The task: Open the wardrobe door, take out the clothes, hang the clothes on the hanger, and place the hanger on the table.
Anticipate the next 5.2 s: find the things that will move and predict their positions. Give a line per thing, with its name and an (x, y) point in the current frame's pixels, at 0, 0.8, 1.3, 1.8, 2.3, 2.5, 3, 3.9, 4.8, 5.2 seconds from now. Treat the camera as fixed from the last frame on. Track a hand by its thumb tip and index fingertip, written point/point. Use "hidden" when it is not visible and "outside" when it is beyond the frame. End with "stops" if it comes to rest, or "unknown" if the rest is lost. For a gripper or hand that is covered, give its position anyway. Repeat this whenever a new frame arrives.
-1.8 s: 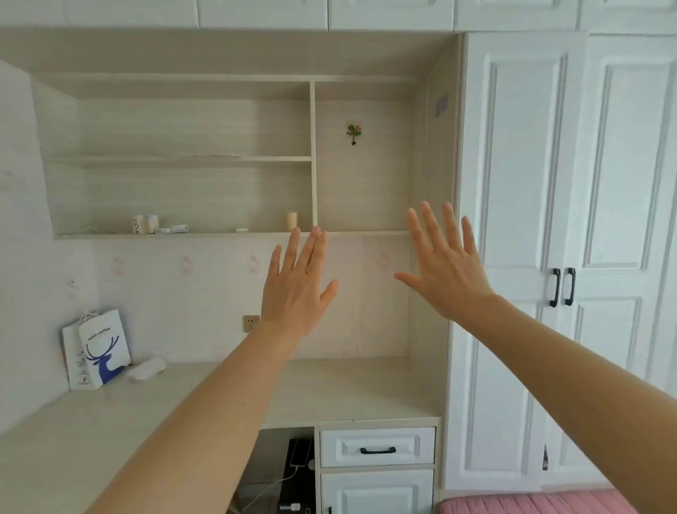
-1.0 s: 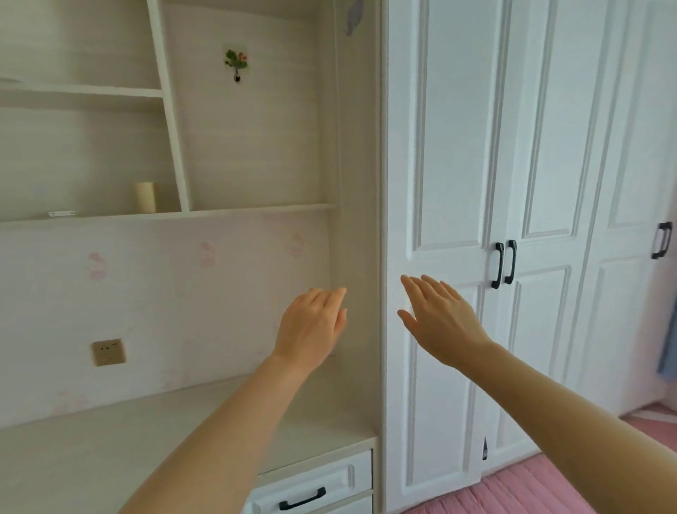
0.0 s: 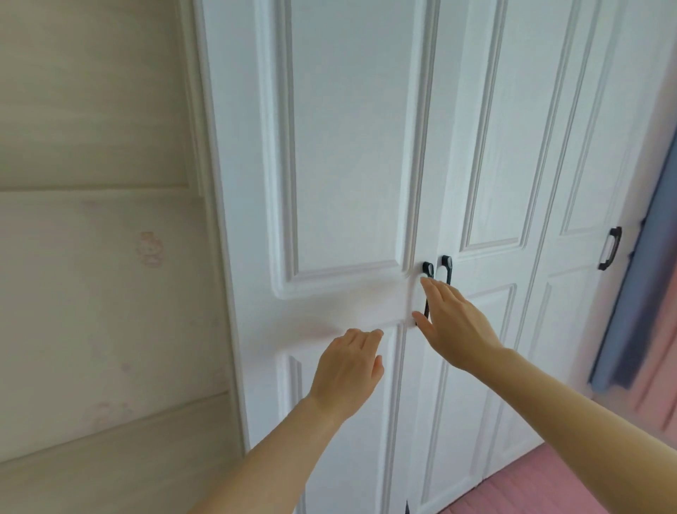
white wardrobe door with black handle: (333, 276) (336, 279) (362, 287) (383, 342) outside outside outside outside (178, 251) (178, 251)
left hand: (379, 365)/(380, 340) (436, 299)/(435, 290) (460, 325)/(460, 315) (490, 405)/(502, 400) outside outside outside outside (350, 397)/(331, 345) (323, 333)/(313, 309)
right hand: (416, 309)/(426, 275) (437, 233)/(442, 222) (477, 242)/(469, 230) (543, 289)/(543, 274) (540, 452)/(536, 413) outside outside/(173, 464) outside/(338, 439) (399, 393)/(394, 367) (347, 324)/(350, 310)

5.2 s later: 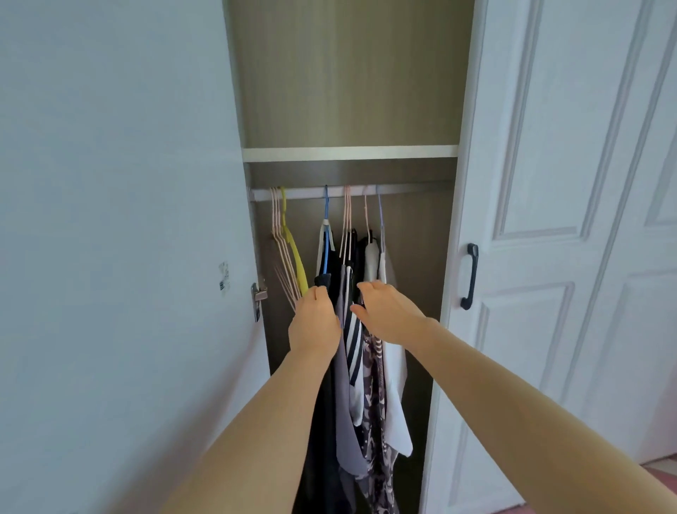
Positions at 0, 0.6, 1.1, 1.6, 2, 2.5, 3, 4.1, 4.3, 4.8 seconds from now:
black drawstring shorts on blue hanger: (320, 424) (322, 381) (342, 358) (340, 349) (344, 343) (335, 339) (338, 334) outside outside outside
black top on pink hanger: (336, 278) (336, 278) (336, 278) (363, 298) (366, 292) (362, 292) (364, 288) outside hidden hidden
left hand: (330, 311)/(324, 288) (331, 281)/(327, 268) (343, 263)/(346, 259) (343, 237)/(344, 239) (334, 235)/(338, 235) (332, 222)/(339, 224) (339, 214)/(346, 218) (347, 318)/(357, 318) (351, 366)/(360, 368) outside
right hand: (353, 304)/(362, 292) (342, 290)/(342, 275) (368, 282)/(375, 264) (367, 255)/(366, 256) (363, 251)/(363, 252) (373, 243)/(366, 245) (376, 248)/(364, 243) (449, 339)/(421, 336) (471, 406)/(429, 399) outside

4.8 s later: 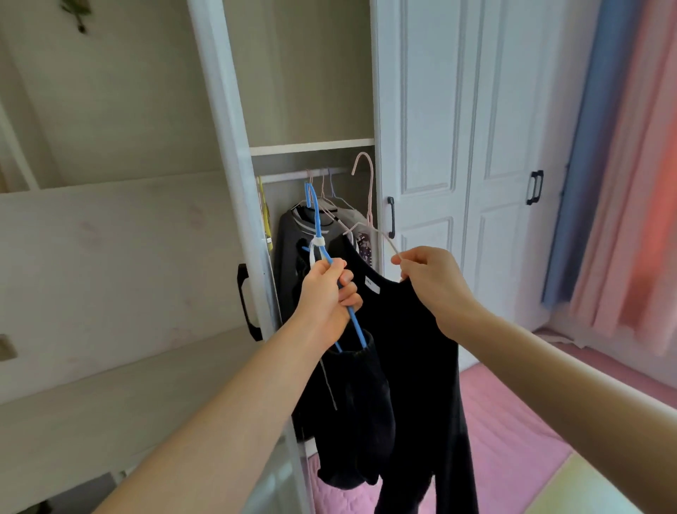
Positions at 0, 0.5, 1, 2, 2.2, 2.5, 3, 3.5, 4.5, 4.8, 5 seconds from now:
black drawstring shorts on blue hanger: (357, 408) outside hidden hidden hidden hidden hidden outside outside outside outside
black top on pink hanger: (418, 382) outside outside hidden hidden hidden outside outside outside outside outside
left hand: (343, 264)/(345, 267) (342, 343)/(344, 355) outside unknown
right hand: (412, 265)/(392, 263) (478, 400)/(437, 376) outside unknown

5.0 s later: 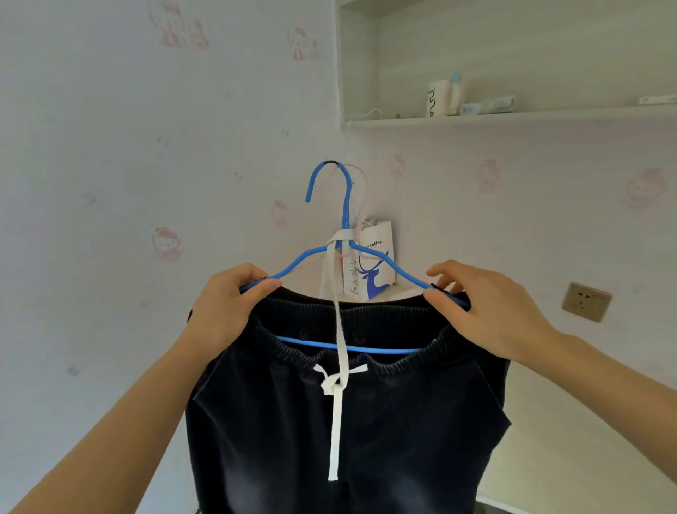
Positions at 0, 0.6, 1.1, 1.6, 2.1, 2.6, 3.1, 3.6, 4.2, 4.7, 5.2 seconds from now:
black drawstring shorts on blue hanger: (344, 419) (351, 355) (341, 323) (346, 353) (351, 372) (361, 380) (359, 387) (358, 392) (341, 411) stops
black top on pink hanger: (370, 313) (357, 264) (345, 246) (354, 302) (360, 325) (366, 327) (366, 333) (363, 327) (475, 487) stops
left hand: (276, 277)/(275, 288) (291, 243)/(291, 250) (300, 228)/(299, 234) (315, 286)/(314, 290) (312, 312)/(307, 305) (313, 321)/(311, 311) (316, 327)/(307, 316) (319, 329)/(311, 319) (361, 403)/(355, 386) (367, 474)/(364, 451) outside
right hand: (427, 289)/(426, 273) (411, 247)/(401, 241) (383, 224)/(381, 226) (378, 280)/(379, 282) (383, 301)/(383, 303) (387, 304)/(389, 308) (392, 319)/(389, 314) (385, 318)/(387, 309) (403, 393)/(405, 374) (408, 500)/(419, 475) outside

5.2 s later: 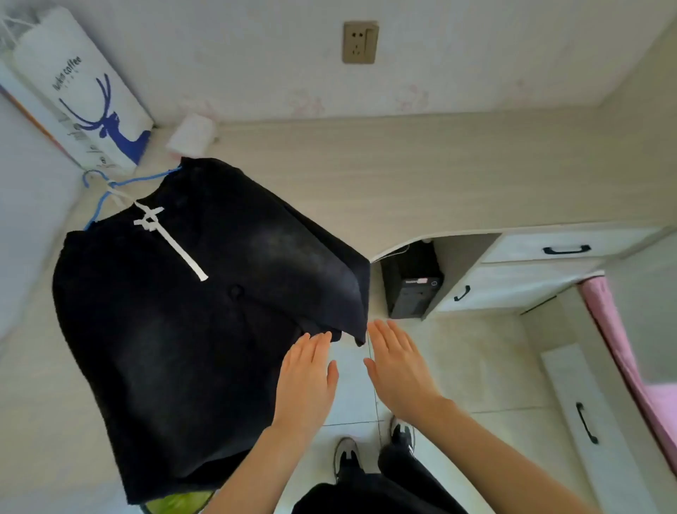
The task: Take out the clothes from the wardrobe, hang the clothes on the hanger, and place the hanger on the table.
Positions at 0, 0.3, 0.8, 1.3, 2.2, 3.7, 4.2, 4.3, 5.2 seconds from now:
left hand: (334, 367)/(328, 338) (412, 381)/(408, 350) outside/(605, 481) outside outside outside outside outside outside
right hand: (364, 362)/(371, 326) (443, 393)/(457, 354) outside outside outside outside outside outside outside

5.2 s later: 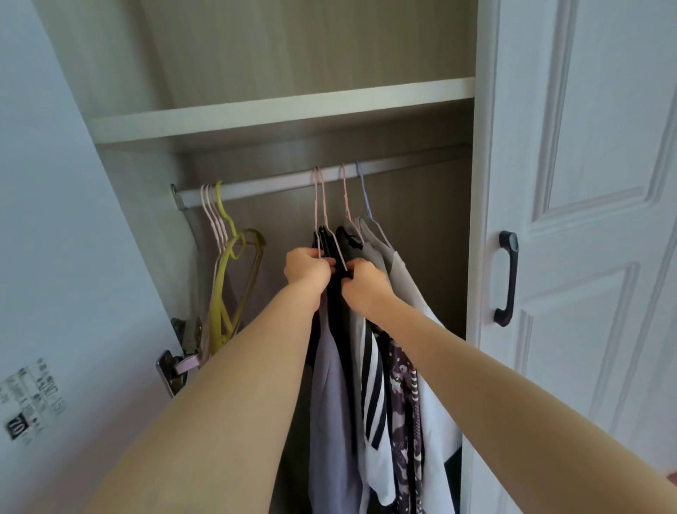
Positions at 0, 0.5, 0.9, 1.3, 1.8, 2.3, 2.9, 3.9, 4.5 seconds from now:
purple-gray lettered sweatshirt on pink hanger: (331, 408) (328, 395) (339, 428) outside outside outside hidden hidden hidden
light gray striped-sleeve sweatshirt on pink hanger: (370, 392) (356, 382) (375, 419) outside outside hidden hidden hidden hidden
left hand: (324, 267)/(330, 260) (301, 240)/(314, 233) (306, 273)/(318, 258) (333, 355)/(339, 342) (384, 445)/(404, 431) unknown
right hand: (348, 280)/(345, 274) (335, 262)/(326, 253) (351, 288)/(338, 276) (388, 379)/(374, 365) outside/(486, 511) unknown

